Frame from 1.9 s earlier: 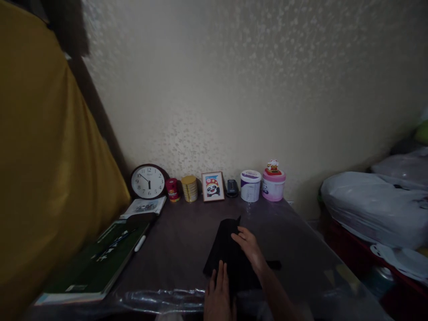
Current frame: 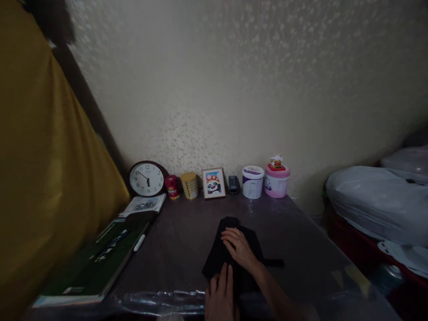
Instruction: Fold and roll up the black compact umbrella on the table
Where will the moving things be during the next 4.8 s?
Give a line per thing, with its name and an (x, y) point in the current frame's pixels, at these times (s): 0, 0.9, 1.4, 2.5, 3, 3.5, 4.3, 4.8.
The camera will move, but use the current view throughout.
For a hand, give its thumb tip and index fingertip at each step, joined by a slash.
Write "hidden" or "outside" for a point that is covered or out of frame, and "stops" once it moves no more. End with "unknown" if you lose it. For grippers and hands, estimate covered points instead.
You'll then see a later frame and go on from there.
black compact umbrella: (231, 253) (230, 256) (232, 257) (250, 260) (239, 261) (232, 262) (230, 261) (229, 259)
left hand: (225, 304)/(230, 266) (228, 300)/(223, 266) (228, 300)/(225, 269) (226, 287)/(220, 259) unknown
right hand: (226, 240)/(220, 241) (230, 231)/(224, 228) (235, 262)/(226, 253) unknown

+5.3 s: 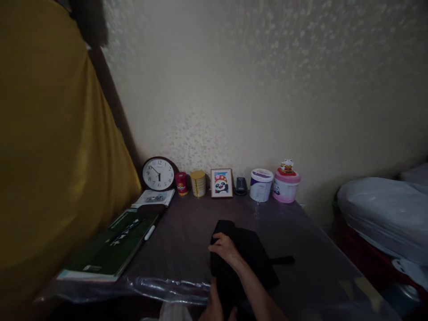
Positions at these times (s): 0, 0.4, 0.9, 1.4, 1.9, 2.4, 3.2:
left hand: (228, 308)/(212, 279) (231, 308)/(228, 266) (226, 306)/(221, 268) (226, 305)/(216, 270) (228, 307)/(217, 275) (229, 266)/(230, 255) (231, 275)/(225, 256)
right hand: (209, 249)/(211, 238) (210, 245)/(213, 236) (220, 258)/(216, 258) (222, 226)/(217, 226) (215, 267)/(211, 274) (216, 291)/(209, 281) (268, 263)/(266, 255)

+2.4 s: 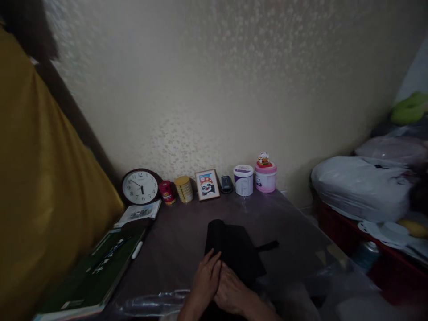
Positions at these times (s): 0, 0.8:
left hand: (218, 263)/(219, 253) (221, 271)/(216, 255)
right hand: (208, 290)/(201, 282) (255, 251)/(253, 244)

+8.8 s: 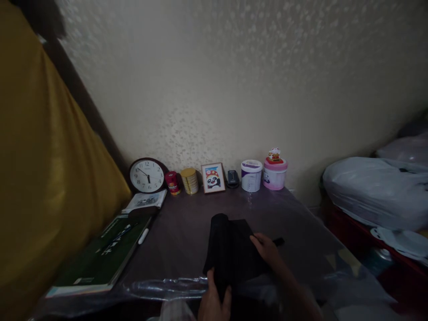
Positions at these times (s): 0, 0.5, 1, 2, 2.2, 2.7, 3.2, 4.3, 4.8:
left hand: (223, 286)/(212, 269) (223, 288)/(211, 269) (222, 289)/(210, 272) (227, 281)/(223, 261) (224, 287)/(224, 258) (225, 288)/(224, 256) (223, 293)/(223, 256) (217, 290)/(215, 254) (219, 292)/(217, 255)
right hand: (251, 236)/(250, 240) (226, 230)/(226, 224) (209, 239)/(211, 229) (209, 248)/(205, 251) (211, 241)/(209, 245) (218, 218)/(214, 217) (244, 219)/(240, 216) (238, 238)/(232, 233) (250, 273)/(242, 271)

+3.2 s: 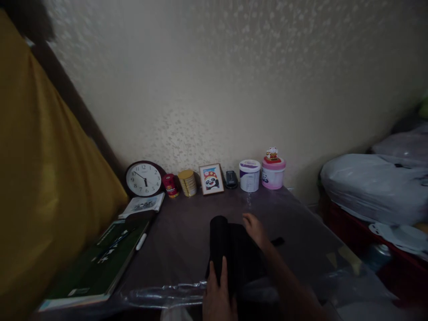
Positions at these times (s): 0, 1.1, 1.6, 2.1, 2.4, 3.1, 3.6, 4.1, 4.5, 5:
left hand: (224, 298)/(223, 260) (218, 295)/(215, 258) (220, 297)/(217, 259) (220, 298)/(219, 259) (219, 298)/(219, 259) (219, 299)/(216, 274) (220, 295)/(209, 262) (220, 291)/(210, 262) (221, 288)/(208, 267) (220, 287)/(207, 268)
right hand: (243, 220)/(239, 217) (238, 240)/(232, 235) (251, 275)/(242, 274) (252, 240)/(250, 245) (245, 237)/(240, 237) (208, 241)/(210, 230) (208, 244)/(208, 233) (207, 248)/(201, 244) (213, 248)/(206, 250) (211, 230)/(206, 226)

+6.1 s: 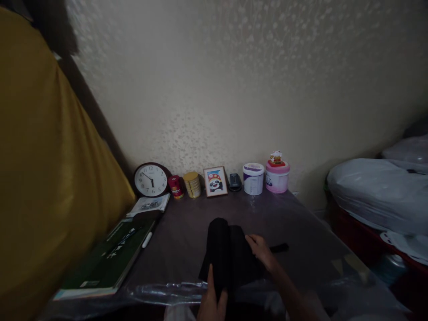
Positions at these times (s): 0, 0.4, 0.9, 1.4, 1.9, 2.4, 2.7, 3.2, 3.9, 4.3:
left hand: (221, 287)/(209, 267) (221, 288)/(209, 266) (223, 290)/(210, 265) (221, 290)/(206, 273) (222, 297)/(208, 270) (223, 292)/(208, 270) stops
right hand: (246, 236)/(245, 243) (235, 235)/(234, 232) (216, 237)/(217, 229) (214, 250)/(208, 247) (213, 264)/(205, 262) (216, 223)/(211, 222) (213, 240)/(207, 235) (250, 241)/(244, 239) (226, 246)/(224, 233) (215, 251)/(217, 237)

